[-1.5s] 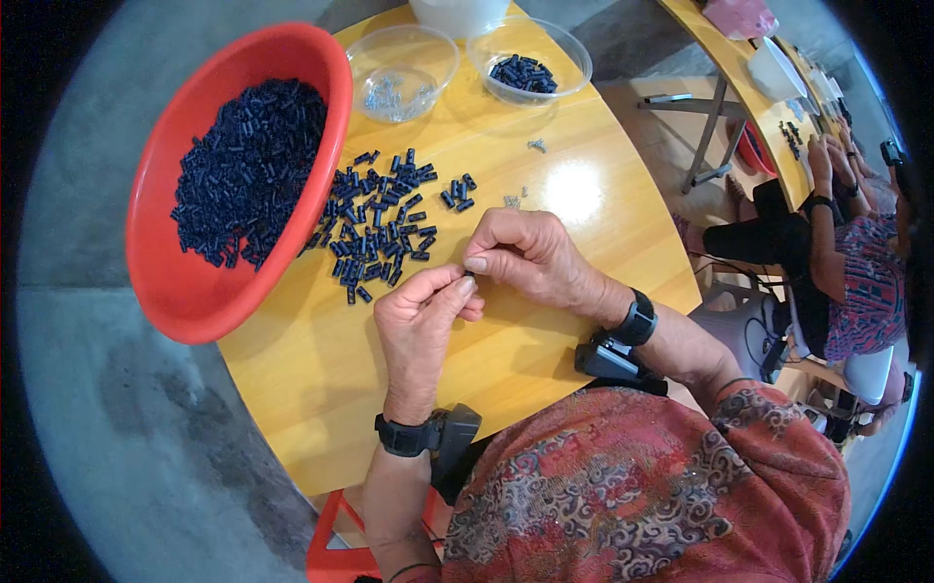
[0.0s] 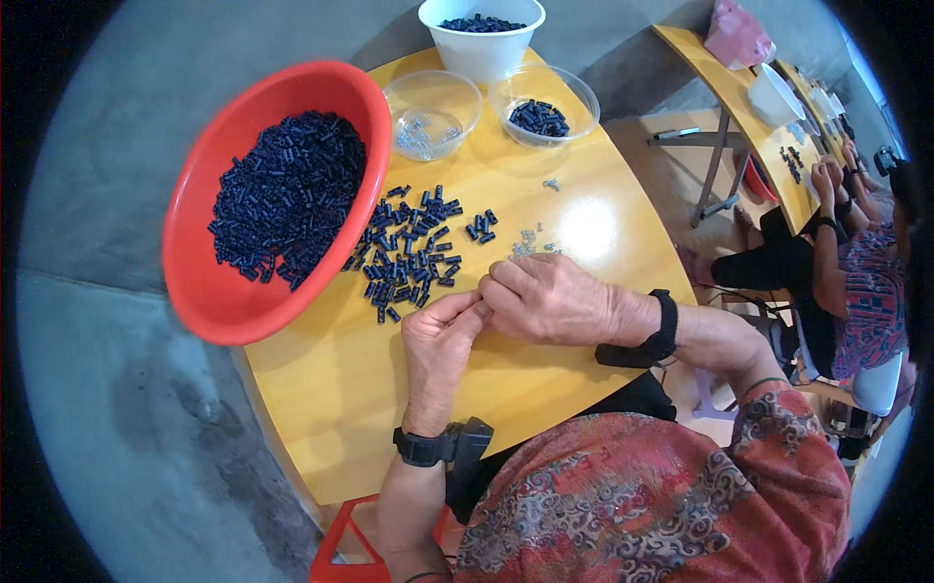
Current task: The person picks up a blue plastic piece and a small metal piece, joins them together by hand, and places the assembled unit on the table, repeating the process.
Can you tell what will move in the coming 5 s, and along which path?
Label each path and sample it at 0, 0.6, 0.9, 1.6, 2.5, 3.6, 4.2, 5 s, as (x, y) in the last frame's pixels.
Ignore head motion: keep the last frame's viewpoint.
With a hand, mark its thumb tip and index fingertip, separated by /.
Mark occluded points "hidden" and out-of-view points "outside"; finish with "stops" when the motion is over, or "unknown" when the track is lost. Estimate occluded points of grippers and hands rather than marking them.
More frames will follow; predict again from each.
left hand: (485, 304)/(488, 294) (484, 306)/(497, 310) (488, 305)/(499, 308) (486, 300)/(485, 288) (500, 307)/(482, 285) (500, 309)/(483, 289) (494, 323)/(468, 300) (483, 303)/(477, 302)
right hand: (504, 314)/(510, 297) (499, 324)/(512, 310) (501, 324)/(512, 305) (517, 297)/(509, 283) (424, 315)/(417, 292) (434, 364)/(421, 322) (431, 359)/(413, 316) (496, 325)/(482, 293)

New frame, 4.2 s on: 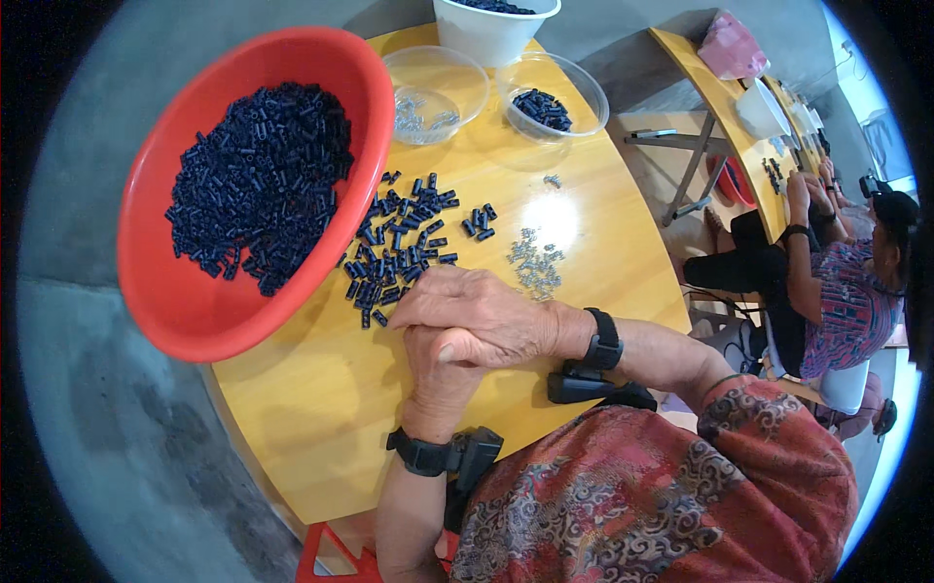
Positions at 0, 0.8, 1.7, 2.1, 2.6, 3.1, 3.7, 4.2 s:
small blue plastic piece: hidden hidden hidden hidden hidden (440, 291) (464, 305) (457, 298)
small bunch of blue plastic pieces: (480, 223) (480, 223) (480, 223) (480, 223) (480, 224) (480, 244) hidden hidden
left hand: (486, 325)/(458, 301) (479, 306)/(471, 305) (378, 248)/(378, 223) (379, 232)/(379, 214) (385, 253)/(388, 239) (433, 301)/(435, 286) (459, 315)/(461, 295) (453, 304)/(452, 293)
right hand: (435, 374)/(405, 321) (500, 333)/(489, 299) (573, 107)/(569, 79) (578, 207)/(571, 190) (505, 244)/(504, 237) (493, 250)/(493, 238) (485, 314)/(480, 299) (500, 283)/(493, 263)

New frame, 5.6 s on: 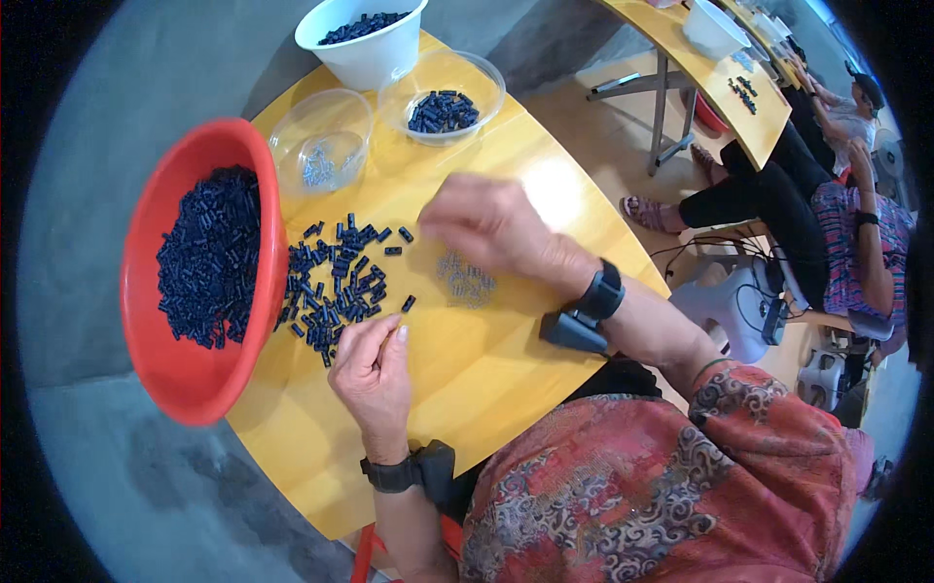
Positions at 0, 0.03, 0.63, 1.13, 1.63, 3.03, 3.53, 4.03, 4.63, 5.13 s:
small blue plastic piece: (409, 303) (409, 303) (409, 303) (409, 303) (414, 300) (419, 306) (426, 309) (432, 312) (429, 313) (415, 307)
tiny metal spring: hidden hidden hidden hidden (431, 259) (427, 295) (427, 300) hidden hidden (414, 303)
left hand: (398, 331)/(394, 320) (398, 331)/(394, 319) (402, 328)/(399, 314) (406, 319)/(398, 300) (408, 307)/(405, 294) (421, 315)/(415, 299) unknown
right hand: (439, 234)/(436, 226) (446, 216)/(445, 209) (473, 217)/(467, 211) (465, 217)/(465, 212) (437, 261)/(428, 261) (433, 291)/(409, 290) (438, 294)/(403, 282) (438, 302)/(407, 288) (433, 306)/(406, 291) (430, 295)/(424, 286)

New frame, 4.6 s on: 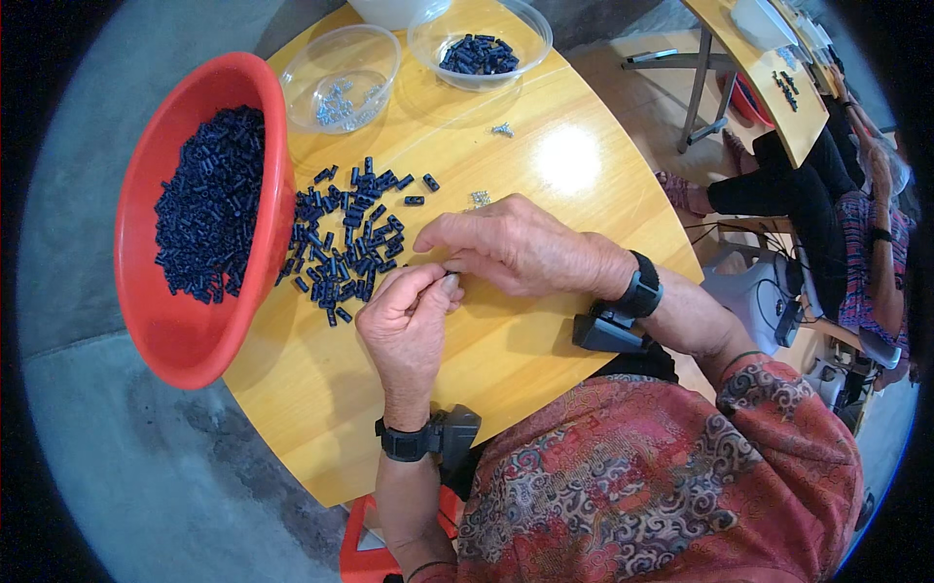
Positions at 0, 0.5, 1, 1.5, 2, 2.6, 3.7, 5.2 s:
small blue plastic piece: (450, 273) (435, 265) (464, 291) (494, 319) (513, 329) (434, 280) (429, 272) (430, 269)
tiny metal spring: hidden (434, 261) (466, 290) (497, 319) (517, 328) (435, 276) hidden hidden
thin dark plastic insert: hidden hidden hidden (399, 274) (401, 274) (425, 217) (423, 268) (428, 266)
left hand: (447, 279)/(445, 270) (432, 273)/(429, 260) (426, 278)/(426, 266) (485, 319)/(488, 310) (499, 332)/(506, 322) (437, 291)/(439, 276) (427, 281)/(426, 264) (429, 275)/(429, 261)
right hand: (455, 265)/(427, 247) (454, 253)/(448, 243) (466, 293)/(461, 284) (453, 212)/(449, 212) (422, 270)/(421, 261) (435, 217)/(418, 208) (426, 257)/(429, 253) (433, 262)/(432, 264)

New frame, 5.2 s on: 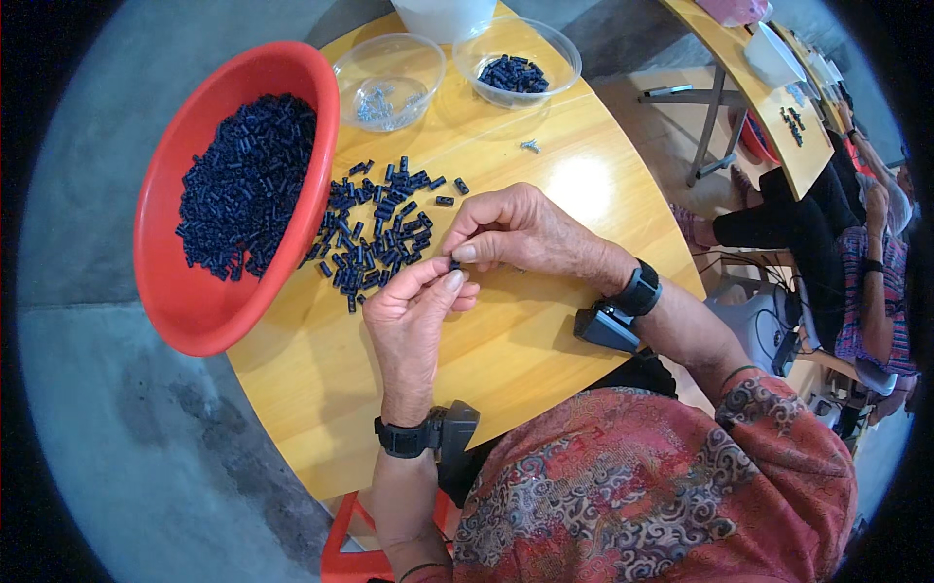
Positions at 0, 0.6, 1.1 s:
right hand: (459, 258)/(457, 261) (476, 275)/(477, 265) (475, 277)/(477, 267)

